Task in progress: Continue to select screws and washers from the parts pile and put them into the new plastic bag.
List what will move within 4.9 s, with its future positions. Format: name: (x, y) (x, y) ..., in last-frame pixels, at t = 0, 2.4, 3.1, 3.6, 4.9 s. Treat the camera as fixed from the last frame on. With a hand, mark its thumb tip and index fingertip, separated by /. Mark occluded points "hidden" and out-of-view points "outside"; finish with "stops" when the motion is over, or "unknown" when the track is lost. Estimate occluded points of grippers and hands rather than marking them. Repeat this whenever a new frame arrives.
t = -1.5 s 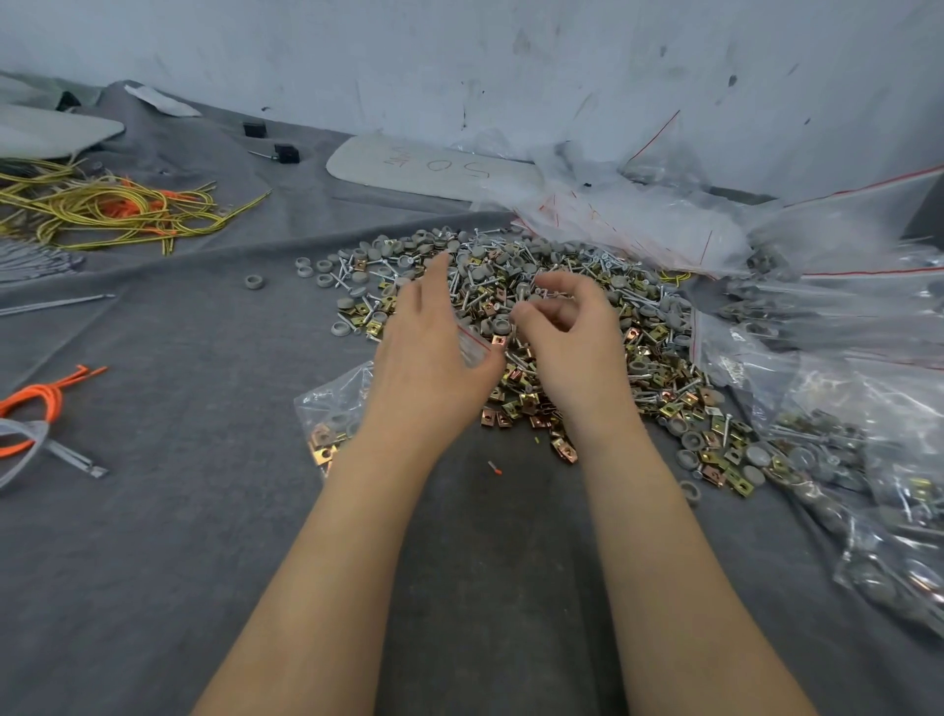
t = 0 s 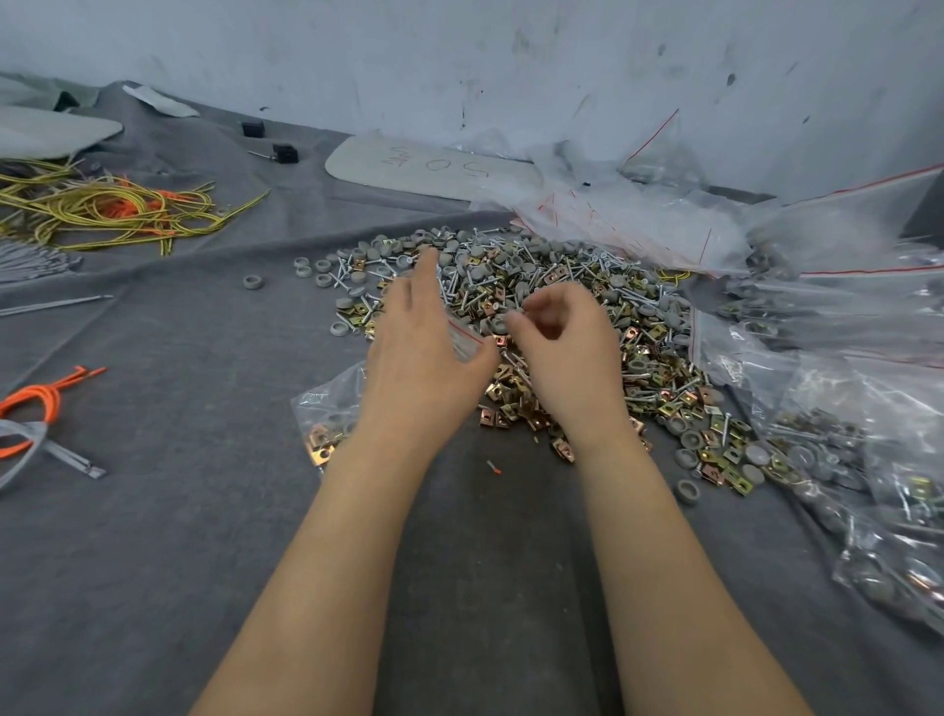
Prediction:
clear zip bag full of screws and washers: (358, 403) (392, 396) (369, 400) (363, 369) (362, 371)
left hand: (493, 334)/(433, 240) (503, 381)/(426, 285) (525, 378)/(449, 263) (465, 308)/(381, 227) (464, 303)/(377, 226)
right hand: (507, 308)/(520, 306) (496, 352)/(497, 348) (504, 340)/(506, 362) (453, 398)/(462, 389) (460, 378)/(468, 369)

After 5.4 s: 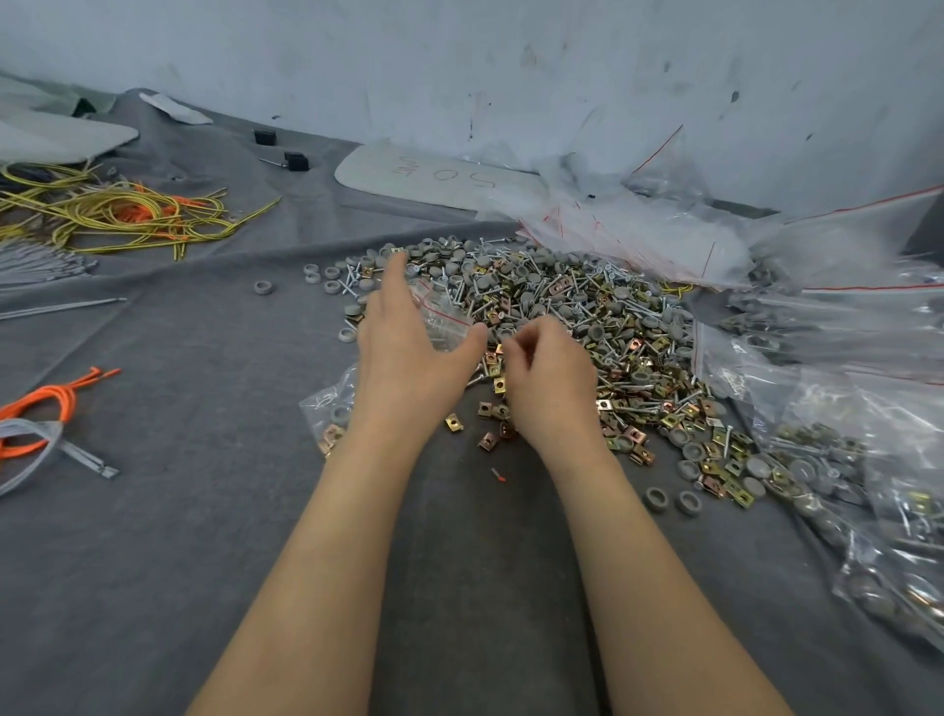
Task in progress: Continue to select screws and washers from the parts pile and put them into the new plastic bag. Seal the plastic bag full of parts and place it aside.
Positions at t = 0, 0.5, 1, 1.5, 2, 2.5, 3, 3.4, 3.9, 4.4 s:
clear zip bag full of screws and washers: (372, 384) (373, 378) (524, 307) (574, 337) (572, 352) (563, 274) (912, 275) (856, 329) (851, 319) (851, 319)
new clear zip bag with red seal: hidden hidden hidden hidden hidden hidden hidden hidden (592, 217) (593, 175)
spare empty clear zip bags: hidden hidden hidden hidden hidden hidden hidden hidden (619, 228) (628, 197)
left hand: (484, 326)/(400, 242) (491, 326)/(406, 231) (473, 194)/(481, 186) (623, 212)/(621, 220) (617, 225)/(617, 237) (572, 117)/(574, 134) outside/(927, 182) (841, 265)/(858, 272) (559, 194)/(566, 195) (601, 183)/(592, 188)
right hand: (505, 334)/(508, 337) (474, 269)/(458, 315) (572, 195)/(572, 182) (619, 252)/(632, 261) (613, 232)/(625, 246) (792, 287)/(784, 292) outside outside (577, 257)/(578, 258) (618, 202)/(616, 186)

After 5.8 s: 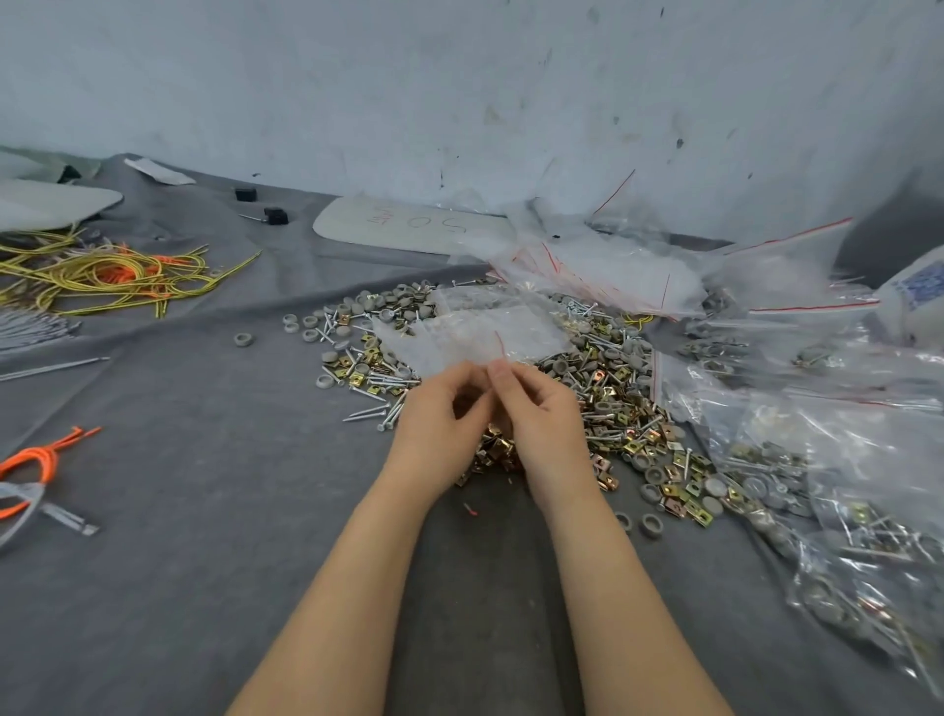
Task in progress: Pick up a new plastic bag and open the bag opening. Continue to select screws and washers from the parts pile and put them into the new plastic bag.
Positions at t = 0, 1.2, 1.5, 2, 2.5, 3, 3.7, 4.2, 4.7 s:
new clear zip bag with red seal: (450, 354) (426, 381) (380, 430) (346, 438) (320, 461) (316, 465) (345, 448) (354, 453) (351, 458)
spare empty clear zip bags: (501, 322) (501, 322) (501, 322) (481, 319) (510, 298) (575, 268) (586, 272) stops
left hand: (495, 387)/(505, 400) (555, 443)/(521, 293) (520, 447)/(493, 313) (464, 411)/(413, 306) (461, 408)/(398, 313) (473, 419)/(406, 316) (486, 416)/(424, 299) (512, 456)/(470, 335) (493, 452)/(463, 392)
right hand: (489, 366)/(471, 372) (514, 395)/(490, 398) (471, 422)/(456, 414) (459, 353)/(494, 316) (469, 338)/(491, 319) (557, 262)/(566, 285) (435, 344)/(426, 396) (493, 332)/(418, 403) (481, 343)/(453, 417)

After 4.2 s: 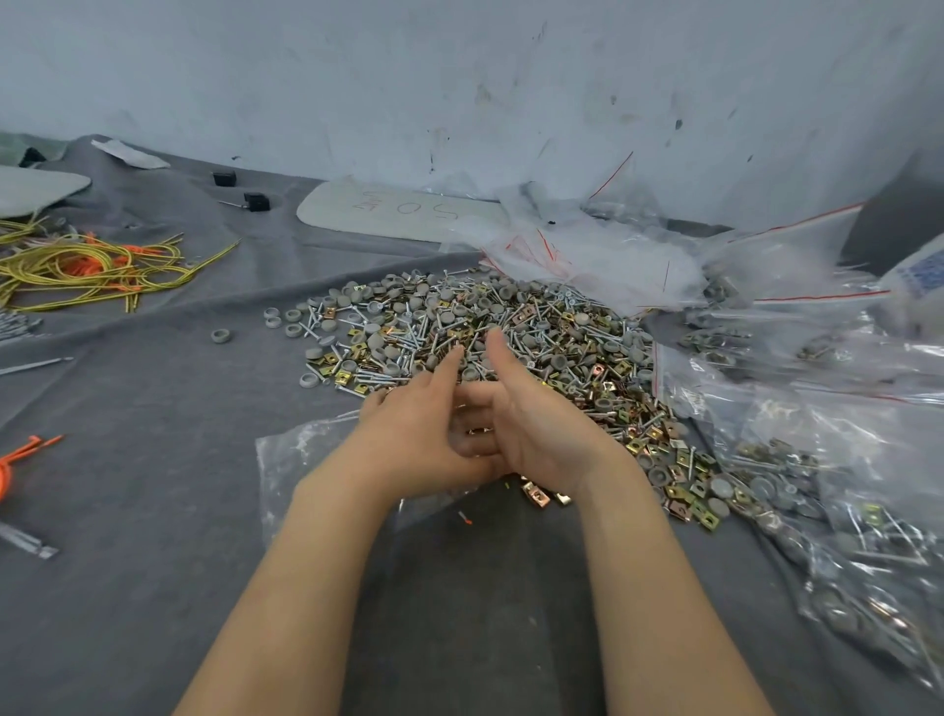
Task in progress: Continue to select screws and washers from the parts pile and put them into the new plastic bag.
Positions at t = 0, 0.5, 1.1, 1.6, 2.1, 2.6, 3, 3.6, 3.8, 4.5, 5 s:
new clear zip bag with red seal: (339, 461) (337, 465) (313, 462) (319, 458) (312, 456) (307, 457) (304, 456) stops
round grey washer: hidden hidden (487, 361) (485, 342) hidden hidden hidden hidden hidden hidden hidden
left hand: (509, 460)/(464, 330) (489, 455)/(456, 390) (474, 435)/(421, 357) (479, 427)/(421, 341) (468, 419)/(412, 337) (455, 405)/(399, 336) (453, 403)/(397, 337) (452, 401)/(391, 339) (454, 401)/(388, 335) (447, 404)/(384, 336) (439, 397)/(381, 334)
right hand: (488, 329)/(408, 405) (475, 341)/(445, 418) (495, 367)/(487, 349) (480, 334)/(487, 331) (467, 363)/(475, 353) (411, 367)/(408, 371) (458, 360)/(456, 341) (442, 347)/(436, 335) (458, 347)/(450, 336) (444, 334)/(448, 333) (417, 356)/(417, 349)

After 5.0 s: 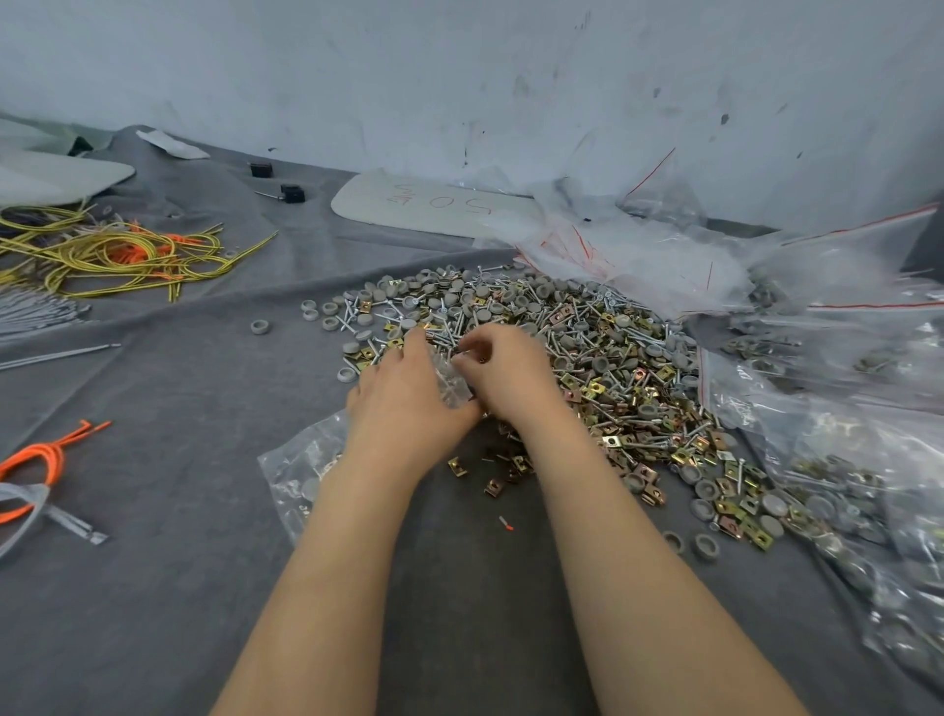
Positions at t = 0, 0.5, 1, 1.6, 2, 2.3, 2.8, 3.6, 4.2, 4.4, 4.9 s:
new clear zip bag with red seal: (335, 452) (336, 452) (337, 451) (336, 450) (359, 441) (344, 464) stops
left hand: (479, 397)/(420, 330) (484, 399)/(421, 337) (485, 395)/(417, 325) (489, 399)/(422, 327) (507, 394)/(439, 313) (490, 419)/(442, 364) (492, 427)/(443, 344) (490, 424)/(433, 340) (488, 421)/(433, 338) stops
right hand: (455, 354)/(455, 346) (469, 329)/(488, 328) (487, 338)/(474, 332) (487, 331)/(494, 328) (550, 337)/(530, 332) (479, 396)/(469, 367) (462, 384)/(466, 384) (497, 365)/(512, 359) (486, 392)/(479, 376) (487, 389)/(483, 386) (460, 372)/(455, 375)

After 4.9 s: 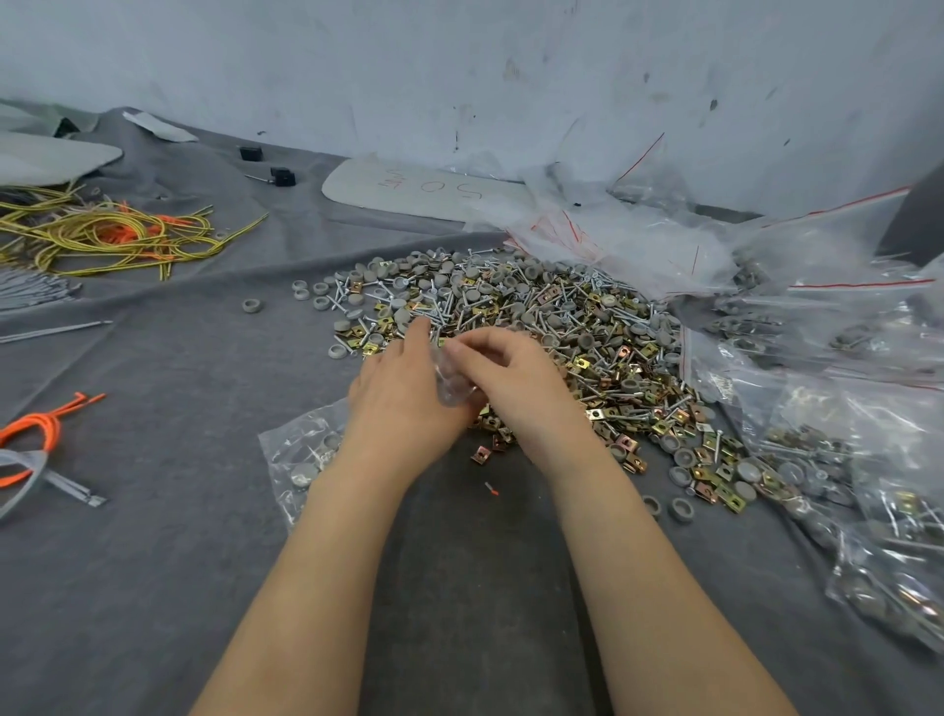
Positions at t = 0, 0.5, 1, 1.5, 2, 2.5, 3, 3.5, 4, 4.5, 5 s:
silver screw: hidden hidden hidden hidden hidden hidden (460, 374) (461, 349) hidden hidden hidden
left hand: (473, 393)/(419, 308) (472, 394)/(418, 307) (471, 390)/(417, 307) (471, 388)/(415, 308) (471, 391)/(415, 306) (467, 385)/(412, 307) (459, 381)/(400, 304) (463, 387)/(409, 307) stops
right hand: (447, 346)/(442, 348) (462, 383)/(474, 369) (499, 353)/(489, 345) (478, 362)/(470, 358) (492, 342)/(498, 342) (477, 344)/(464, 342) (463, 375)/(460, 358) (465, 326)/(466, 325) (481, 374)/(492, 366) (461, 352)/(460, 347) (465, 372)/(476, 357)

